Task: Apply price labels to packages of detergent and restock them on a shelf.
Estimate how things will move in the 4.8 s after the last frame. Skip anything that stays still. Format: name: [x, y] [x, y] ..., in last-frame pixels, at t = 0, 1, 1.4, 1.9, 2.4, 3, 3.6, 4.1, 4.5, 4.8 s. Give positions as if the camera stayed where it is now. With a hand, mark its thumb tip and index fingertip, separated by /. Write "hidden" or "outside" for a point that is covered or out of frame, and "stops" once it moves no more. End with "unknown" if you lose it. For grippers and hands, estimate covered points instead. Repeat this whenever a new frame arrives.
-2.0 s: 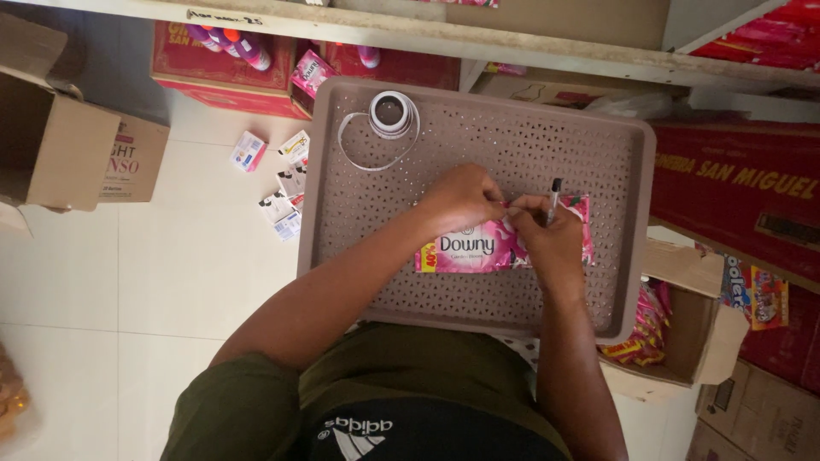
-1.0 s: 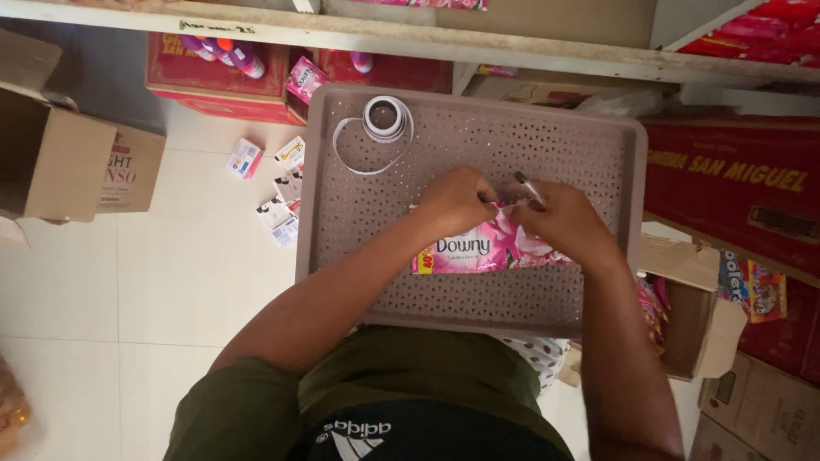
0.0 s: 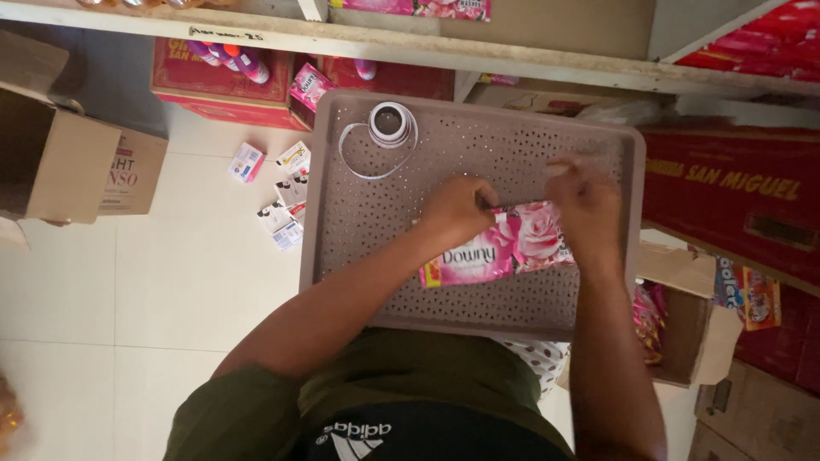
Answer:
clear pen with black cap: [573, 172] [600, 227] [611, 250] [572, 250] [593, 247] [585, 255] [564, 253] [562, 252] [594, 238] [531, 204]
left hand: [487, 218]/[490, 207] [480, 217]/[480, 209] [470, 230]/[490, 214] [464, 257]/[480, 231] [485, 236]/[475, 206] [486, 240]/[476, 231] [487, 228]/[490, 224] stops
right hand: [562, 174]/[553, 169] [520, 243]/[510, 216] [645, 232]/[609, 222] [525, 211]/[532, 219] [553, 209]/[557, 220] [549, 212]/[553, 220] [519, 214]/[528, 224] [518, 216]/[526, 229] [551, 206]/[541, 220] [503, 217]/[510, 208]

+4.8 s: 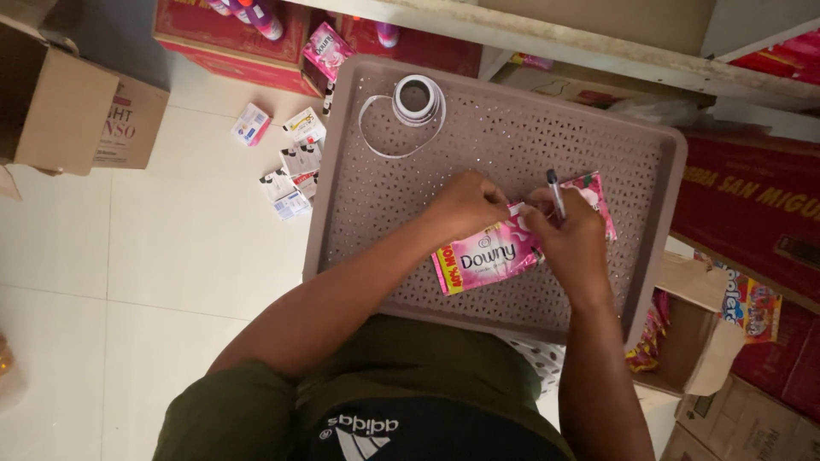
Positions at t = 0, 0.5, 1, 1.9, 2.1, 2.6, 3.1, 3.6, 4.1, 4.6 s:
clear pen with black cap: [557, 199] [573, 197] [570, 193] [538, 173] [538, 172] [538, 176] [539, 176] [607, 246] [586, 253] [585, 250]
left hand: [506, 215]/[504, 213] [510, 197]/[496, 212] [518, 214]/[511, 211] [508, 198]/[509, 199] [504, 207]/[500, 198] [509, 205]/[508, 199] [509, 206]/[507, 198] [503, 209]/[506, 203] [512, 207]/[500, 202] [505, 216]/[507, 208]
right hand: [527, 210]/[535, 201] [533, 219]/[531, 218] [531, 214]/[530, 214] [530, 206]/[528, 200] [528, 206]/[529, 203] [529, 208]/[528, 203] [532, 210]/[528, 203] [594, 206]/[566, 210] [567, 216]/[567, 226] [552, 209]/[556, 228]

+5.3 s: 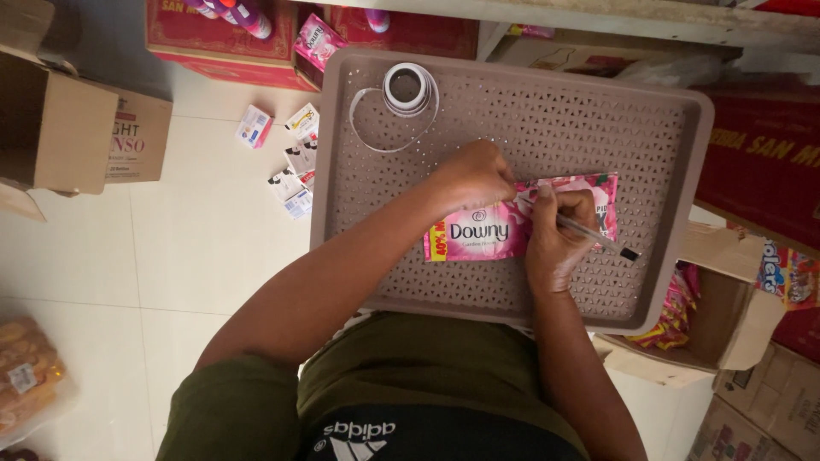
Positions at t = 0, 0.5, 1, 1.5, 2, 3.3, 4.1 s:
pink Downy packet: [519, 219] [521, 219] [521, 218] [521, 219] [521, 218] [520, 216] [543, 202]
clear pen with black cap: [579, 229] [586, 229] [590, 235] [588, 231] [585, 230] [700, 227] [654, 176]
left hand: [506, 195]/[507, 194] [506, 197]/[508, 193] [506, 197]/[509, 193] [505, 196]/[507, 192] [506, 196]/[508, 191] [512, 197]/[516, 189] [463, 212]/[469, 189]
right hand: [546, 189]/[551, 208] [546, 187]/[550, 208] [552, 190]/[555, 208] [552, 188]/[554, 205] [546, 187]/[551, 205] [663, 184]/[650, 173] [631, 188]/[632, 180]

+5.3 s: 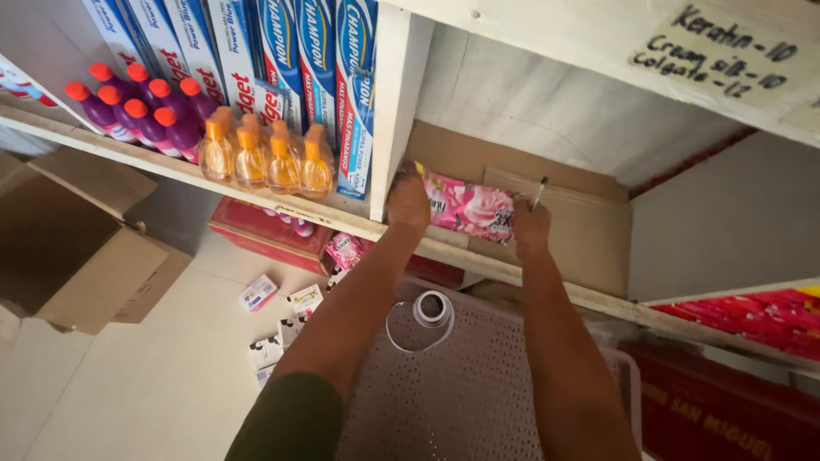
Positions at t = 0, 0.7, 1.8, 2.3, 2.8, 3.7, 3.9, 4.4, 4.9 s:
clear pen with black cap: [538, 196] [523, 206] [536, 223] [549, 216] [526, 206] [591, 274] [683, 440] outside hidden
left hand: [415, 190]/[409, 169] [418, 207]/[409, 184] [450, 215]/[459, 213] [431, 191]/[427, 185] [415, 204]/[416, 201] [445, 224]/[440, 195] [443, 262]/[451, 244] [482, 353]/[486, 338] [501, 374]/[504, 360]
right hand: [520, 197]/[514, 214] [501, 218]/[514, 223] [504, 225]/[508, 224] [522, 227]/[522, 217] [514, 217]/[515, 218] [579, 270]/[575, 269] [650, 428]/[645, 435] outside outside

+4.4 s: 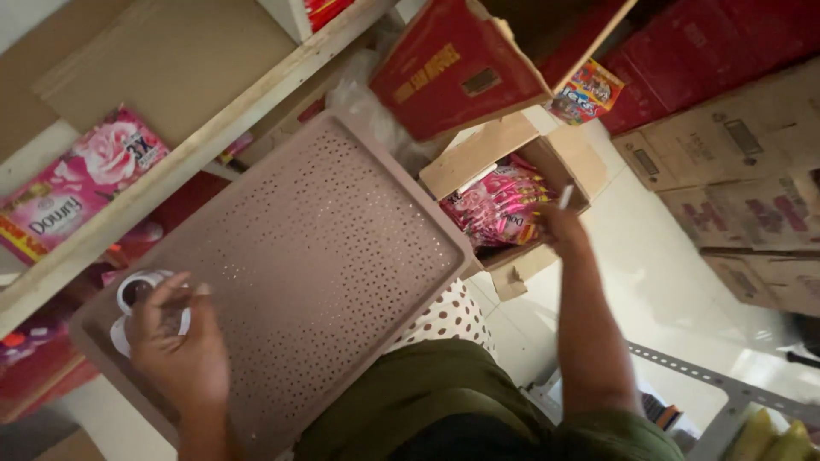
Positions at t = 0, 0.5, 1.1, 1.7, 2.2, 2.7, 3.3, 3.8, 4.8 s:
pink Downy packet: hidden hidden [543, 211] [365, 273] [254, 291] [267, 290] [257, 344] stops
clear pen with black cap: [564, 200] hidden hidden [414, 212] [393, 211] [370, 211] [322, 211] [145, 374] [217, 303]
roll of white price labels: [141, 293] [141, 293] [141, 293] [141, 293] [141, 293] [141, 293] [141, 293] [137, 299] [117, 313]
left hand: [199, 292]/[182, 279] [237, 279]/[226, 266] [245, 270]/[238, 257] [250, 272]/[314, 260] [253, 301]/[253, 270] [201, 325]/[202, 296] [112, 384]/[110, 374] [66, 394]/[57, 375] [154, 323]/[166, 305]
right hand: [538, 205]/[534, 210] [496, 186]/[500, 196] [559, 198]/[559, 201] [413, 239]/[408, 237] [323, 253]/[309, 229] [354, 241]/[356, 234] [326, 222]/[310, 202] [162, 369]/[131, 356] [180, 305]/[158, 302]

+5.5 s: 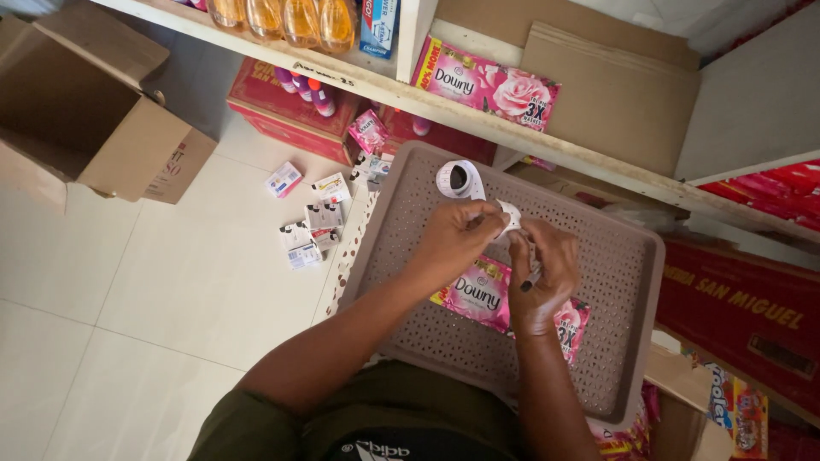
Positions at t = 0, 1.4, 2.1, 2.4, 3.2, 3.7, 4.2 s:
pink Downy packet: [509, 302] [509, 302] [519, 302] [522, 299] [520, 301] [514, 307] [527, 310]
clear pen with black cap: [532, 275] [568, 263] [631, 296] [630, 300] [584, 277] [569, 280] [560, 278]
small white price label: hidden [520, 246] [580, 289] [581, 293] [535, 277] [525, 286] [522, 286]
left hand: [504, 220]/[509, 227] [428, 175]/[435, 175] [457, 280]/[442, 258] [458, 272]/[451, 260] [506, 276]/[510, 235] [499, 280]/[505, 275] [510, 284]/[513, 278]
right hand: [517, 232]/[524, 223] [534, 254]/[531, 250] [595, 295]/[592, 290] [594, 298]/[592, 295] [546, 285]/[543, 283] [540, 292]/[536, 289] [537, 288]/[533, 288]

